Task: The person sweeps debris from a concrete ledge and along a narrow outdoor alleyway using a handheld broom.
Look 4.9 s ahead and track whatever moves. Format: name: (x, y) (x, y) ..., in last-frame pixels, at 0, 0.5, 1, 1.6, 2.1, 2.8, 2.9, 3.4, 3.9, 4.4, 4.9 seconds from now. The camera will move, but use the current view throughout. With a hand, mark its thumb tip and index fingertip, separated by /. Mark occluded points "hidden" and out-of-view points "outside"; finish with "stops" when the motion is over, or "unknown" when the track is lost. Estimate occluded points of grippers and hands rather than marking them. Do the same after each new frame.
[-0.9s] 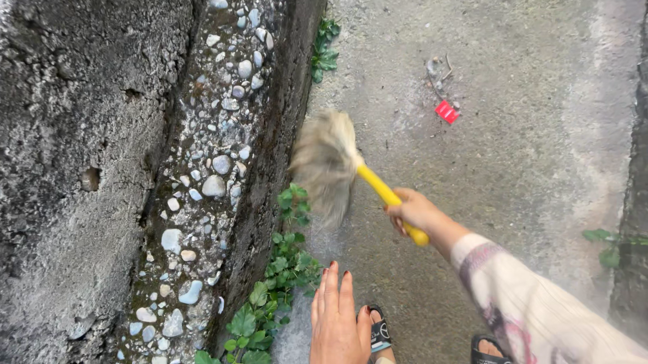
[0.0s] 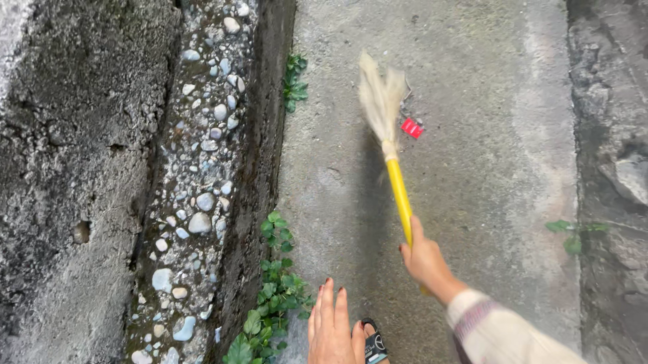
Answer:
grass broom with yellow handle: (394, 168) (429, 212) (505, 316) (496, 214) (499, 194) (525, 122) (503, 105) (497, 174) (521, 134) (449, 113) (442, 209)
small red wrapper: (411, 127) (411, 127) (411, 127) (411, 127) (411, 127) (411, 127) (411, 127) (411, 127) (411, 127) (397, 101) (367, 64)
small pile of twigs and debris: (409, 100) (409, 100) (409, 100) (409, 100) (409, 100) (409, 100) (409, 100) (409, 100) (409, 100) (380, 96) (385, 81)
left hand: (359, 327)/(339, 292) (374, 331)/(357, 293) (389, 332)/(375, 293) (387, 330)/(377, 289) (403, 301)/(391, 261) (477, 238)/(456, 203) (478, 242)/(456, 208) (483, 244)/(459, 212) (485, 251)/(460, 221) (471, 254)/(443, 220) (471, 254)/(442, 222)
right hand: (404, 249)/(416, 219) (458, 273)/(460, 247) outside (464, 299)/(466, 298) (471, 246)/(476, 253) (508, 173)/(516, 178) (505, 162)/(513, 167) (464, 214)/(471, 219) (503, 219)/(508, 221) (456, 161)/(462, 165) (522, 244)/(512, 240)

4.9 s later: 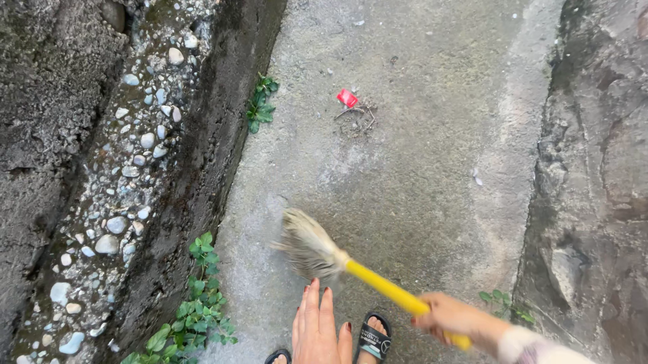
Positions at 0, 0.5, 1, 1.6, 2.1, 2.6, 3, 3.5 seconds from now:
grass broom with yellow handle: (353, 267) (362, 178) (338, 184) (279, 225) (289, 173) (285, 67) (297, 148) (357, 50)
left hand: (346, 330)/(325, 291) (343, 328)/(321, 289) (327, 327)/(302, 290) (300, 305)/(273, 276) (282, 264)/(258, 235) (268, 237)/(240, 208) (288, 205)/(260, 174) (297, 206)/(271, 176)
right hand: (417, 322)/(413, 315) (392, 265)/(397, 233) (362, 238)/(361, 223) (311, 269)/(308, 258) (316, 251)/(318, 229) (304, 115)/(304, 112) (343, 198)/(343, 188) (377, 121)/(386, 96)

